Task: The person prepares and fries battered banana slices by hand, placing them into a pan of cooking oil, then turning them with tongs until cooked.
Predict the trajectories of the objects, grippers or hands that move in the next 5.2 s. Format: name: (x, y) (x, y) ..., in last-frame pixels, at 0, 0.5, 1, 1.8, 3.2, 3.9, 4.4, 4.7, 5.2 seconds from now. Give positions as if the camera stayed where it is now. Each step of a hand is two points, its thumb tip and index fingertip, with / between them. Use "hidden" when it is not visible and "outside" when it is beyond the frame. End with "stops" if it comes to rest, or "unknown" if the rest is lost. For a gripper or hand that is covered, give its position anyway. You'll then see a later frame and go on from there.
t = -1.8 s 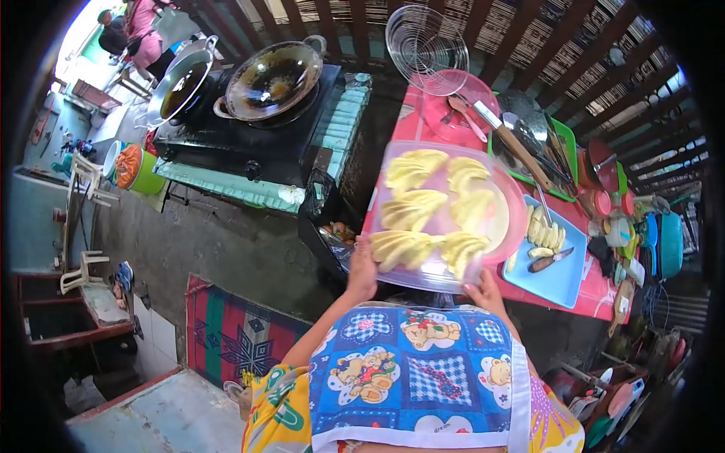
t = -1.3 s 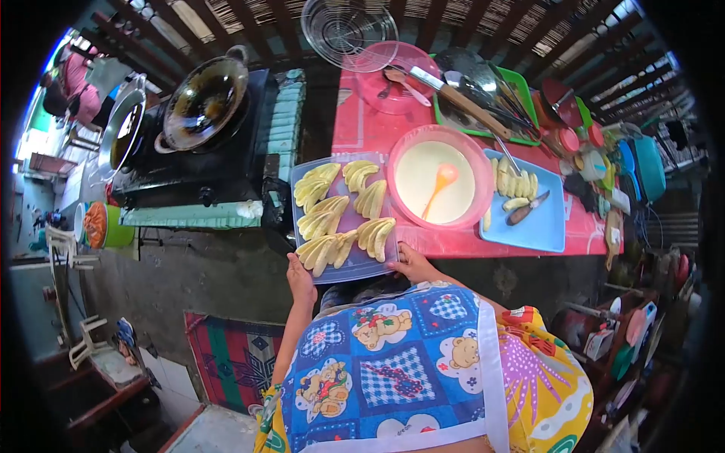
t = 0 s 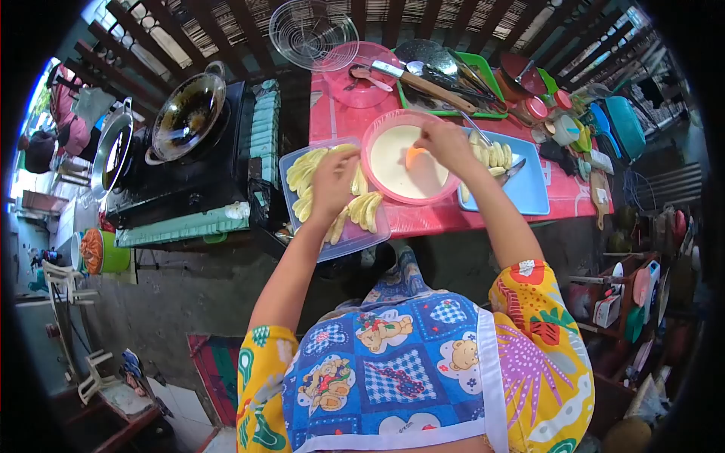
pink batter bowl: (411, 157) (411, 157) (411, 157) (411, 157) (412, 158) (409, 159) (406, 167) (338, 245) (244, 364)
orange plastic ladle: (415, 155) (426, 144) (434, 136) (412, 145) (443, 144) (230, 367) stops
left hand: (355, 161)/(354, 151) (407, 148)/(407, 141) (439, 132)/(435, 128) (428, 133)/(425, 129) (403, 190)/(387, 192) (408, 188)/(392, 192) (403, 207)/(391, 200) (341, 297)/(333, 287) (261, 401)/(259, 389)
right hand: (416, 145)/(426, 140) (411, 149)/(411, 146) (482, 131)/(482, 117) (552, 140)/(554, 137) (472, 143)/(470, 139) (447, 130)/(447, 127) (452, 132)/(444, 127) (383, 167)/(377, 168) (320, 227)/(328, 213)

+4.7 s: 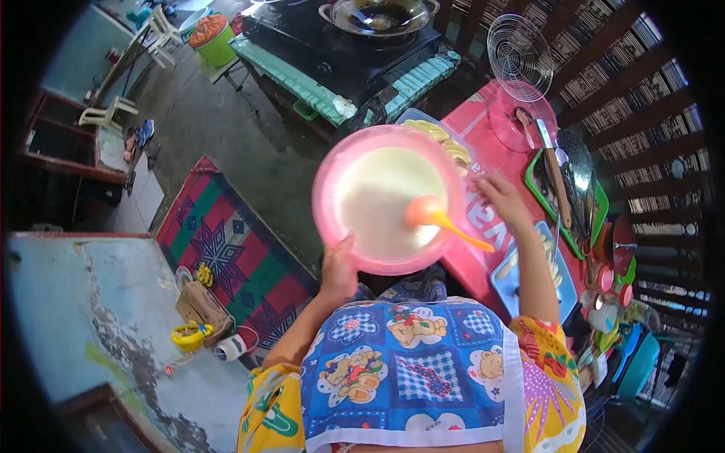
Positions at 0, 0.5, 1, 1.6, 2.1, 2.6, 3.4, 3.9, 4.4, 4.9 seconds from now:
pink batter bowl: (390, 200) (237, 204) (256, 195) (274, 171) (218, 141) (205, 116) (222, 73) (217, 67) (213, 68) (215, 57)
orange plastic ladle: (435, 215) (435, 215) (435, 215) (435, 215) (273, 136) (238, 106) (262, 66) (241, 68) (228, 73) (237, 57)
fan-cut banana: (384, 179) (383, 178) (373, 178) (253, 149) (187, 148) (187, 148) (195, 91) (202, 64) (199, 68) (206, 52)
left hand: (351, 235)/(354, 222) (207, 241)/(215, 232) (221, 229)/(229, 221) (236, 204)/(236, 193) (184, 167)/(185, 159) (173, 139)/(175, 132) (188, 86)/(191, 81) (184, 76)/(189, 68) (183, 73)/(188, 66) (183, 63)/(190, 56)
right hand: (479, 186)/(473, 183) (388, 178)/(403, 177) (384, 174)/(390, 178) (256, 134)/(264, 131) (216, 128)/(214, 121) (184, 101)/(189, 99) (221, 47)/(228, 47) (201, 50)/(207, 50) (196, 55)/(202, 56) (206, 40)/(211, 40)

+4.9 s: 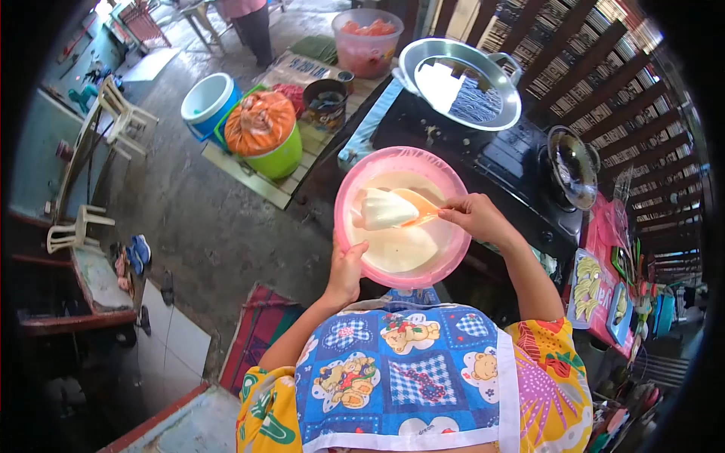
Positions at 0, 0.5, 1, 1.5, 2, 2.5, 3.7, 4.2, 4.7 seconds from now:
pink batter bowl: (403, 217) (445, 126) (442, 142) (449, 142) (482, 207) (535, 255) (567, 272) (553, 273) (522, 258)
orange plastic ladle: (420, 208) (501, 64) (473, 74) (497, 65) (486, 202) (545, 261) (545, 261) (562, 276) (542, 270)
fan-cut banana: (386, 210) (469, 48) (457, 71) (462, 82) stops
fan-cut banana: (587, 270) (587, 270) (587, 270) (587, 270) (587, 270) (587, 270) (610, 273) (483, 238) (483, 238)
left hand: (366, 245)/(357, 220) (401, 146)/(399, 133) (404, 167)/(393, 152) (412, 167)/(398, 146) (436, 221)/(437, 205) (508, 269)/(507, 257) (546, 290)/(544, 278) (530, 296)/(523, 269) (494, 285)/(485, 253)
right hand: (444, 213)/(442, 208) (525, 72)/(518, 77) (488, 74)/(491, 73) (521, 74)/(519, 82) (538, 230)/(532, 213) (599, 290)/(600, 286) (628, 282)/(626, 280) (576, 285)/(578, 271) (561, 270)/(564, 269)

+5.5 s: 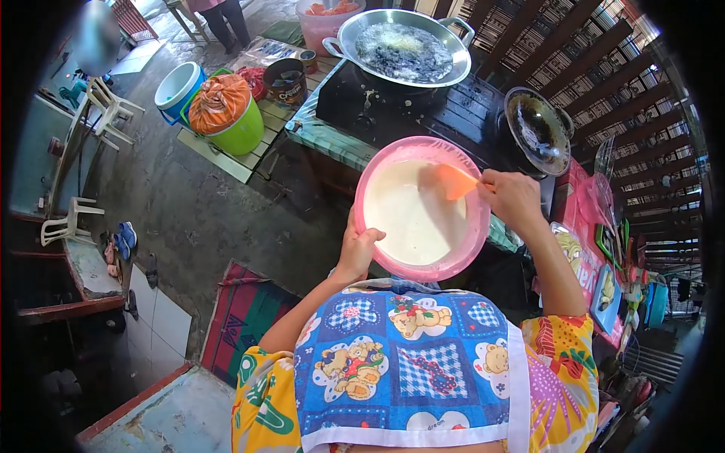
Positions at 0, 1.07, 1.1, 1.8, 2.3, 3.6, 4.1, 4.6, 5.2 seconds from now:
pink batter bowl: (423, 208) (401, 205) (400, 205) (370, 188) (380, 112) (414, 157) (476, 209) (486, 215) (488, 214)
orange plastic ladle: (458, 181) (407, 199) (403, 200) (386, 184) (440, 41) (435, 153) (516, 229) stops
fan-cut banana: hidden (380, 203) (378, 204) (356, 188) (408, 37) (397, 43) stops
left hand: (380, 234)/(372, 199) (362, 229)/(355, 194) (361, 229)/(354, 193) (329, 218)/(324, 184) (334, 143)/(326, 117) (367, 181)/(361, 147) (430, 226)/(432, 212) (444, 228)/(445, 213) (445, 227)/(444, 215)
right hand: (482, 186)/(484, 179) (431, 204)/(437, 202) (429, 205)/(435, 203) (412, 184)/(419, 193) (467, 43)/(467, 52) (478, 178)/(472, 162) (606, 257)/(608, 251) (549, 281)/(551, 273) (567, 270)/(570, 266)

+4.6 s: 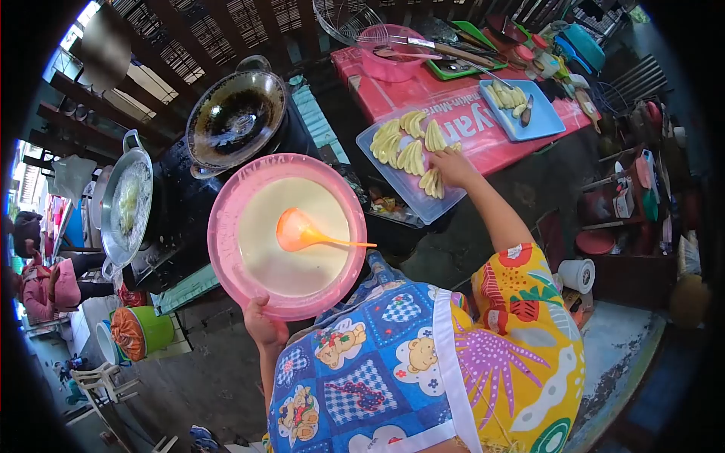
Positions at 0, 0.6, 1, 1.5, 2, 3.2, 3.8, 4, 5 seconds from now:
pink batter bowl: (288, 237) (293, 229) (281, 235) (251, 255) (238, 264) (237, 278) (246, 272) (245, 267) (208, 224)
orange plastic ladle: (306, 233) (306, 233) (306, 233) (256, 238) (223, 252) (230, 260) (252, 258) (254, 241) (157, 89)
fan-cut banana: (432, 181) (436, 170) (259, 228) (208, 294) (208, 294) (224, 278) (249, 278) (248, 265) (161, 161)
left hand: (261, 297)/(260, 277) (270, 287)/(265, 274) (273, 287)/(251, 267) (257, 305)/(232, 285) (247, 311)/(220, 293) (247, 323)/(218, 303) (254, 320)/(224, 300) (254, 316)/(223, 296) (219, 285)/(193, 268)
right hand: (439, 172)/(433, 165) (427, 162)/(429, 151) (277, 202)/(276, 193) (296, 220)/(275, 213) (231, 231)/(242, 222) (233, 253)/(236, 242) (256, 243)/(255, 238) (262, 226)/(267, 223) (176, 61)/(183, 67)

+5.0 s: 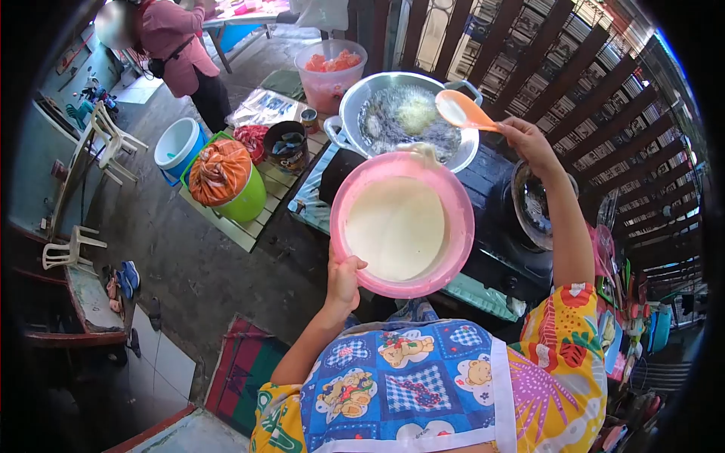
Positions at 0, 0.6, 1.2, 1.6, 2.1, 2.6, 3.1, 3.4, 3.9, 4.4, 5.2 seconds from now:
pink batter bowl: (402, 224) (421, 264) (417, 262) (414, 258) (424, 270) (427, 279) (405, 270) (372, 263) (331, 249) (317, 250) (308, 247)
orange plastic ladle: (464, 112) (476, 166) (442, 258) (446, 277) (446, 277) (446, 277) (446, 277) (409, 262) (369, 255) (346, 220) (326, 249)
fan-cut banana: hidden hidden (567, 322) (541, 313) (523, 306) (522, 310) (446, 262) (353, 265) (353, 265) (328, 261) (293, 256)
left hand: (362, 263)/(352, 230) (373, 305)/(362, 266) (371, 290)/(366, 262) (367, 284)/(371, 273) (379, 294)/(384, 283) (388, 310)/(383, 282) (369, 299)/(362, 271) (339, 293)/(333, 266) (302, 279)/(296, 251) (286, 278)/(283, 250) (279, 272)/(277, 243)
right hand: (500, 123)/(497, 129) (519, 179)/(514, 184) (469, 274)/(473, 266) (549, 296)/(551, 290) (531, 295)/(539, 304) (529, 296)/(530, 297) (467, 250)/(466, 247) (415, 276)/(411, 250) (378, 254)/(381, 254) (352, 220)/(355, 217) (323, 252)/(331, 247)

